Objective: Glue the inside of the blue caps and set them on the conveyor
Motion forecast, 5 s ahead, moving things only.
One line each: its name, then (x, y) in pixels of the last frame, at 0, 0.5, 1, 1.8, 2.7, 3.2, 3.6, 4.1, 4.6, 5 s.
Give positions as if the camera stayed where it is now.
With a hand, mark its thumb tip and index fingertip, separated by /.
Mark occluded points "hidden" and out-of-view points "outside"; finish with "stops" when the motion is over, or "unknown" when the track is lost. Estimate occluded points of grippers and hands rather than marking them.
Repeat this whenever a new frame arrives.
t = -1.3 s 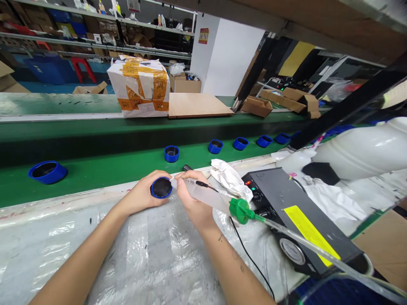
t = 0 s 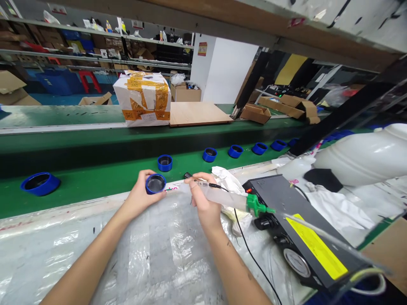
clear glue syringe with green adapter: (223, 197) (220, 201) (222, 203) (201, 214) (200, 217) (199, 215) (198, 212) stops
blue cap with black inside: (156, 184) (122, 159) (104, 171) stops
blue cap with black inside: (165, 163) (165, 163) (153, 177) (152, 190) (153, 192) (154, 192) stops
left hand: (163, 189)/(154, 173) (139, 166)/(131, 152) (157, 183)/(153, 178) (160, 196)/(162, 180) (158, 199)/(163, 182) (157, 200)/(164, 183) (159, 200)/(165, 184) (159, 201)/(167, 188) stops
right hand: (191, 180)/(193, 178) (194, 179)/(194, 177) (199, 178)/(197, 176) (174, 194)/(174, 192) (171, 199)/(169, 199) (168, 201)/(167, 200) (166, 202)/(166, 201) (165, 200)/(165, 199) stops

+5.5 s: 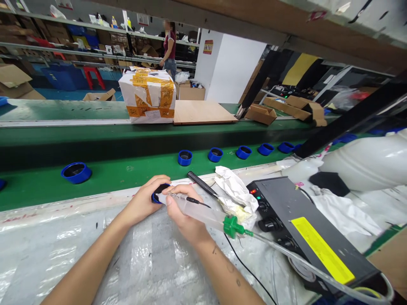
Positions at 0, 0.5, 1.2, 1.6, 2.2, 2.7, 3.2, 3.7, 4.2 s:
clear glue syringe with green adapter: (200, 213) (203, 211) (209, 206) (212, 210) (209, 212) (205, 210) (222, 201) (230, 193) (234, 191)
blue cap with black inside: (160, 193) (162, 195) (167, 193) (167, 194) (164, 194) (162, 195) (139, 173) (82, 170) (82, 170)
blue cap with black inside: (185, 158) (185, 158) (185, 158) (185, 158) (185, 158) (185, 158) (185, 158) (185, 158) (148, 177)
left hand: (165, 197)/(171, 184) (166, 197)/(172, 185) (163, 198)/(171, 184) (162, 198)/(170, 184) (162, 198)/(170, 184) (161, 198)/(169, 184) (146, 179)/(139, 162) (149, 169)/(151, 158) (153, 184)/(150, 178)
right hand: (168, 198)/(169, 195) (171, 195)/(173, 191) (178, 188)/(180, 186) (181, 188)/(181, 186) (180, 189)/(179, 188) (178, 191)/(177, 193) (193, 180)/(196, 179) (205, 174)/(205, 177) (209, 174)/(208, 178)

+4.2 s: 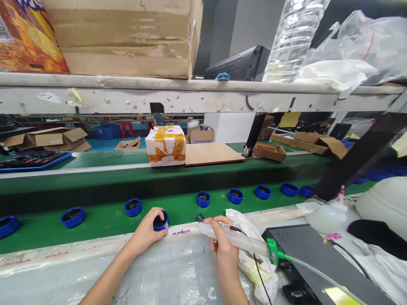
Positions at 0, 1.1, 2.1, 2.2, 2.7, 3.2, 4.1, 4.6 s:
clear glue syringe with green adapter: (240, 240) (213, 256) (214, 251) (213, 250) (209, 253) (209, 255) (203, 260) (203, 263)
blue cap with black inside: (160, 220) (161, 236) (163, 239) (163, 239) (163, 239) (165, 240) stops
left hand: (165, 227)/(162, 221) (173, 249)/(177, 231) (174, 250)/(177, 232) (174, 250)/(177, 232) (173, 251)/(176, 233) (172, 251)/(177, 234) (174, 252)/(180, 237) (175, 251)/(179, 237)
right hand: (214, 219)/(214, 222) (186, 238)/(184, 238) (184, 239)/(184, 240) (183, 239)/(183, 240) (180, 244)/(179, 245) (177, 245)/(176, 245) (172, 248)/(171, 246) (172, 247)/(172, 244)

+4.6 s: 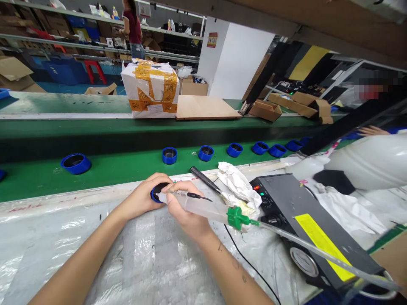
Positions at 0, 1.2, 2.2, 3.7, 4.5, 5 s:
clear glue syringe with green adapter: (202, 208) (209, 204) (213, 202) (222, 190) (209, 198) (205, 203)
blue cap with black inside: (160, 192) (165, 193) (165, 192) (66, 163) stops
blue cap with black inside: (169, 155) (169, 155) (169, 155) (143, 158) (160, 184) (159, 184)
left hand: (169, 198)/(173, 186) (170, 198)/(173, 184) (168, 198)/(172, 183) (141, 166)/(142, 164) (163, 187)/(166, 174) (163, 188)/(166, 174)
right hand: (167, 196)/(168, 193) (174, 188)/(177, 185) (179, 185)/(180, 184) (192, 173)/(194, 175) (180, 184)/(181, 183) (175, 189)/(175, 187)

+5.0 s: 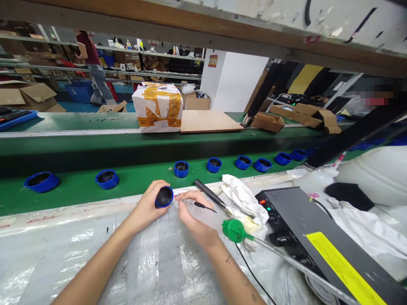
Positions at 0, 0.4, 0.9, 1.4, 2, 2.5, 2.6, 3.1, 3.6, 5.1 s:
clear glue syringe with green adapter: (209, 218) (208, 216) (203, 219) (203, 220) (205, 221) (208, 220) (209, 220) (213, 218) (215, 217) (214, 205)
blue cap with black inside: (164, 197) (164, 197) (165, 198) (166, 202) (168, 204) (169, 204) (169, 204) (169, 204) (169, 202) (168, 200)
left hand: (167, 201)/(171, 187) (166, 203)/(171, 188) (168, 204)/(172, 189) (171, 210)/(175, 193) (171, 210)/(178, 195) (171, 211)/(177, 193) (170, 211)/(177, 194) (168, 210)/(177, 194) (167, 210)/(176, 193) (169, 206)/(173, 190)
right hand: (180, 202)/(180, 201) (177, 204)/(177, 203) (173, 207)/(172, 206) (172, 208)/(172, 207) (172, 207)/(172, 205) (176, 204)/(177, 201) (177, 204)/(178, 200) (182, 200)/(183, 198) (185, 198)/(184, 196) (188, 193)/(189, 195)

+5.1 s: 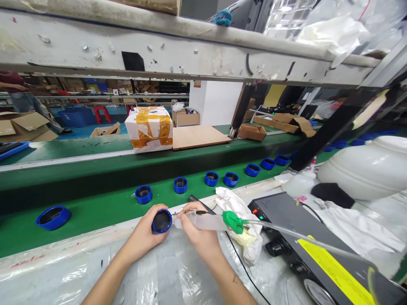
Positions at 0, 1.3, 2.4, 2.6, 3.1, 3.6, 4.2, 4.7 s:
clear glue syringe with green adapter: (207, 221) (237, 214) (212, 232) (211, 231) (212, 231) (206, 236) (204, 233) (202, 233)
blue cap with black inside: (162, 222) (95, 206) stops
blue cap with black inside: (181, 185) (168, 196) (163, 217) (162, 217) (162, 217) stops
left hand: (165, 227)/(168, 210) (172, 202)/(171, 202) (167, 223)/(169, 209) (166, 224)/(169, 209) (165, 226)/(169, 209) (168, 227)/(170, 211) (168, 228)/(172, 212) (171, 231)/(173, 212)
right hand: (182, 212)/(183, 213) (213, 193)/(213, 195) (181, 218)/(180, 216) (181, 218)/(180, 217) (179, 221)/(179, 220) (173, 226)/(172, 226) (172, 225)/(172, 222) (170, 224)/(171, 222)

